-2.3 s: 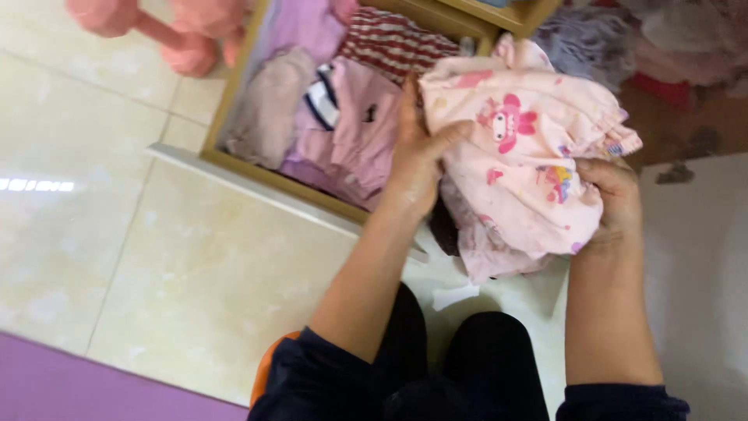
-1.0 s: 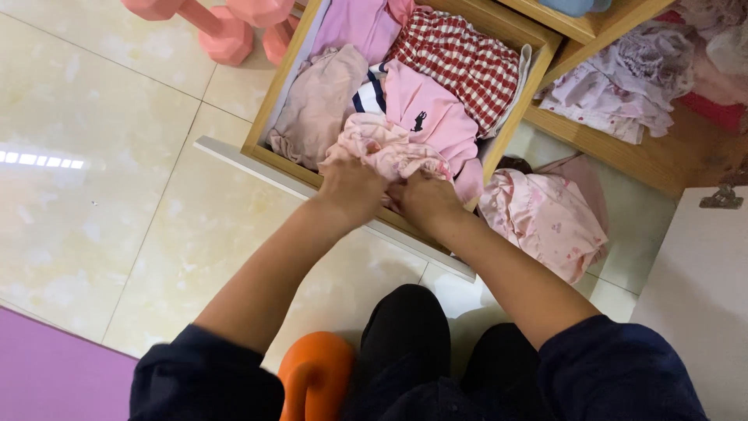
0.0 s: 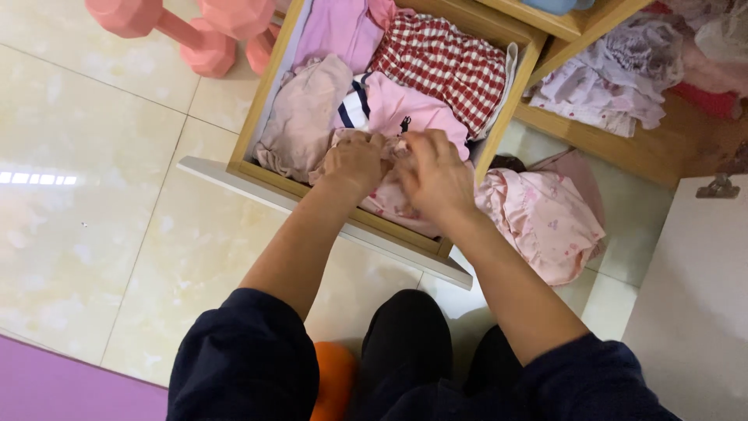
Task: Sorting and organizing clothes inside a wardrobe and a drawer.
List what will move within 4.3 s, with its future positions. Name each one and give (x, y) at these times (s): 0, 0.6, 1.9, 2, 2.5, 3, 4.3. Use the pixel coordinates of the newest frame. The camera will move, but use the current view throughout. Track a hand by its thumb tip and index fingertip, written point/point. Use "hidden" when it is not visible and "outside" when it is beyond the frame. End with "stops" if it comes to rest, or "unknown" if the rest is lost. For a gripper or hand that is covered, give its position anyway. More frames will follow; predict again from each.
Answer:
pink cartoon-print pants: (386, 181) (396, 183) (426, 174) stops
pink cartoon-print top: (540, 220) (540, 220) (509, 216) (509, 215) (529, 230) (534, 231) (510, 222)
lilac pants: hidden hidden (569, 226) (569, 226) (569, 226) hidden (589, 200)
left hand: (389, 168)/(378, 137) (386, 159)/(372, 138) (511, 240)/(507, 229) (506, 235)/(507, 224) (505, 240)/(504, 228) (524, 239)/(514, 238) (484, 192)/(528, 190)
right hand: (397, 176)/(407, 140) (394, 211)/(394, 151) (520, 237)/(529, 226) (520, 235)/(527, 221) (563, 211)/(572, 199) (559, 245)/(556, 227) (535, 300)/(609, 200)

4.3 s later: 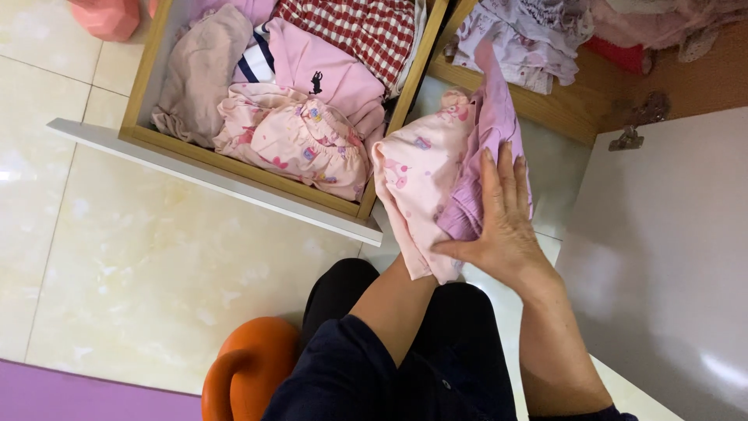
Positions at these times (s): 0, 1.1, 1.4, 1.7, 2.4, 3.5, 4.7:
pink cartoon-print top: (421, 181) (415, 178) (411, 180) (416, 178) (433, 181) (226, 67) (199, 79)
lilac pants: (485, 152) (550, 169) (523, 169) (508, 181) (508, 166) (512, 119) (265, 3)
left hand: (396, 153)/(438, 148) (369, 159)/(404, 149) (363, 158)/(396, 148) (361, 163)/(393, 154) (324, 184)/(353, 169) (249, 110)/(270, 77) (293, 143)/(268, 71)
right hand: (438, 252)/(495, 149) (630, 175)/(621, 153) (590, 195)/(592, 180) (552, 198)/(557, 185) (504, 180)/(509, 164) (540, 151)/(544, 102) outside

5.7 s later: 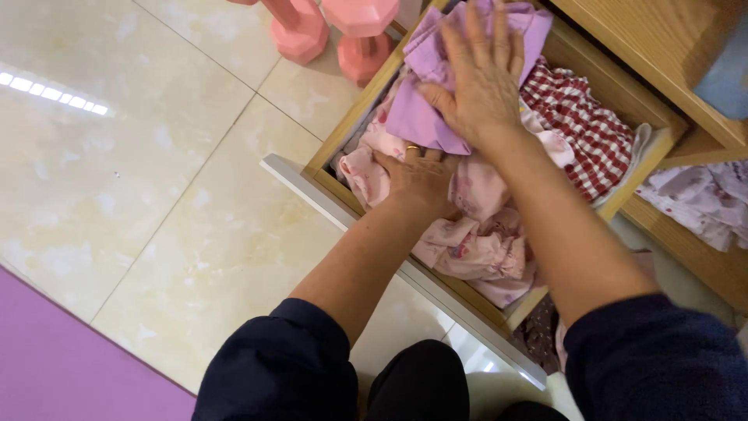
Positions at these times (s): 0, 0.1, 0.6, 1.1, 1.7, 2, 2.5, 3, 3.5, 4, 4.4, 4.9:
pink cartoon-print top: (427, 175) (433, 174) (453, 182) stops
lilac pants: (456, 76) (461, 75) (487, 51) (472, 74) (461, 100) stops
dusty pink pants: (583, 349) (583, 349) (583, 349) (583, 349) (583, 349) (583, 349) (583, 349) (612, 302) (658, 329) outside (733, 342) outside
left hand: (456, 221)/(458, 148) (456, 223)/(460, 148) (467, 142)/(464, 82) (458, 165)/(442, 73) (461, 157)/(446, 68) (668, 233)/(677, 159) (581, 311)/(576, 288) (607, 346)/(571, 313) (589, 324)/(575, 324) (637, 320)/(636, 316) (641, 299)/(688, 320) (704, 304)/(706, 291)
right hand: (423, 80)/(459, 10) (409, 91)/(434, 25) (419, 97)/(428, 46) (442, 93)/(442, 43) (655, 228)/(656, 205) (604, 302)/(620, 278) (619, 355)/(612, 358) (614, 351)/(614, 339) (701, 368)/(704, 350) outside outside outside

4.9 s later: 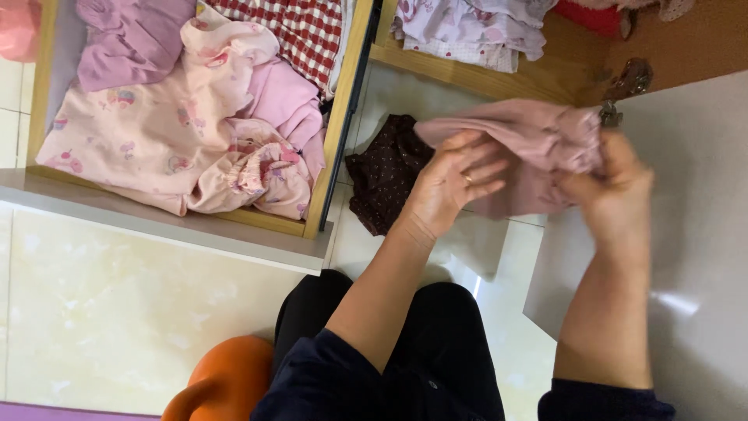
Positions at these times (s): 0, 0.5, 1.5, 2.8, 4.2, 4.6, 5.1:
dusty pink pants: (526, 152) (430, 200) (204, 77) (58, 156) (76, 121) (75, 114) (115, 123)
left hand: (460, 146)/(477, 132) (406, 144)/(452, 137) (232, 71)/outside outside (230, 141)/(197, 71) (231, 162)/(197, 70) (233, 159)/(197, 73)
right hand: (554, 175)/(568, 147) (438, 265)/(441, 239) (327, 77)/outside (163, 95)/(109, 62) (275, 198)/(265, 173) (291, 199)/(277, 182) (225, 124)/(222, 71)

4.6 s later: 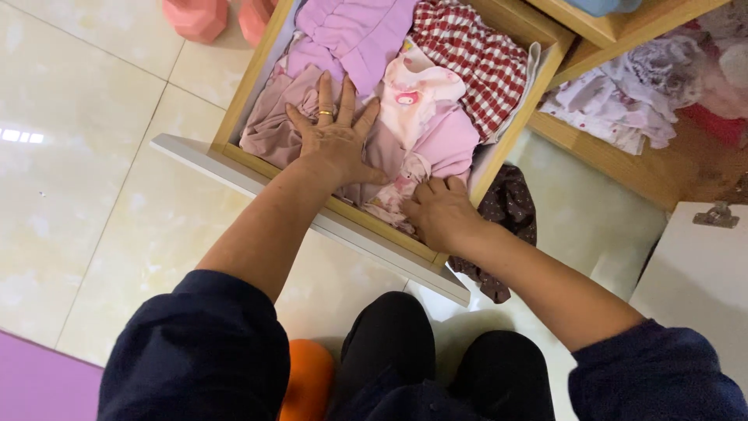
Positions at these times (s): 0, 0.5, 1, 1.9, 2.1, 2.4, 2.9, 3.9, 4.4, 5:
pink cartoon-print pants: (400, 193) (417, 203) stops
dusty pink pants: (304, 123) (337, 136) stops
brown dotted garment: (505, 222) (505, 222) (505, 222) (592, 239) (624, 262) (632, 283) (674, 258) (393, 14) outside (400, 13)
left hand: (383, 185)/(377, 98) (384, 182)/(373, 100) (418, 169)/(409, 88) (492, 226)/(486, 219) (513, 217)/(530, 214) (530, 220)/(573, 223) (614, 230)/(615, 206) outside (395, 8)/outside (399, 29)/outside
right hand: (424, 230)/(411, 210) (385, 149)/(392, 102) (540, 209)/(565, 186) (560, 239)/(561, 209) (598, 268)/(590, 222) (602, 276)/(596, 228) (652, 247)/(644, 197) outside outside (399, 3)/outside

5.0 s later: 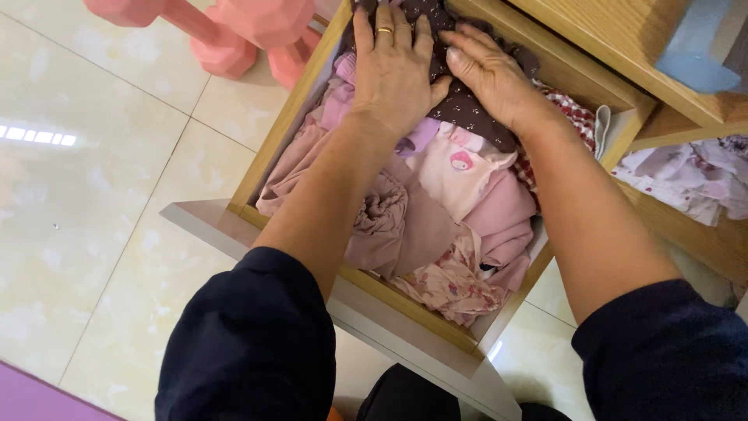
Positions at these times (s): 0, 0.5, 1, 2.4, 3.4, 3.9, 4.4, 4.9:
brown dotted garment: (456, 76) (454, 70) (456, 65) (501, 71) stops
left hand: (446, 82)/(421, 10) (442, 84)/(419, 20) (435, 92)/(417, 19) (446, 104)/(448, 27) (459, 96)/(439, 21) (461, 108)/(444, 26) (461, 107)/(442, 24) (456, 105)/(436, 26)
right hand: (450, 58)/(447, 31) (458, 77)/(467, 40) (468, 108)/(487, 51) (432, 141)/(473, 71) (431, 195)/(467, 125) (449, 147)/(466, 97) (447, 152)/(468, 99) (455, 145)/(472, 89)

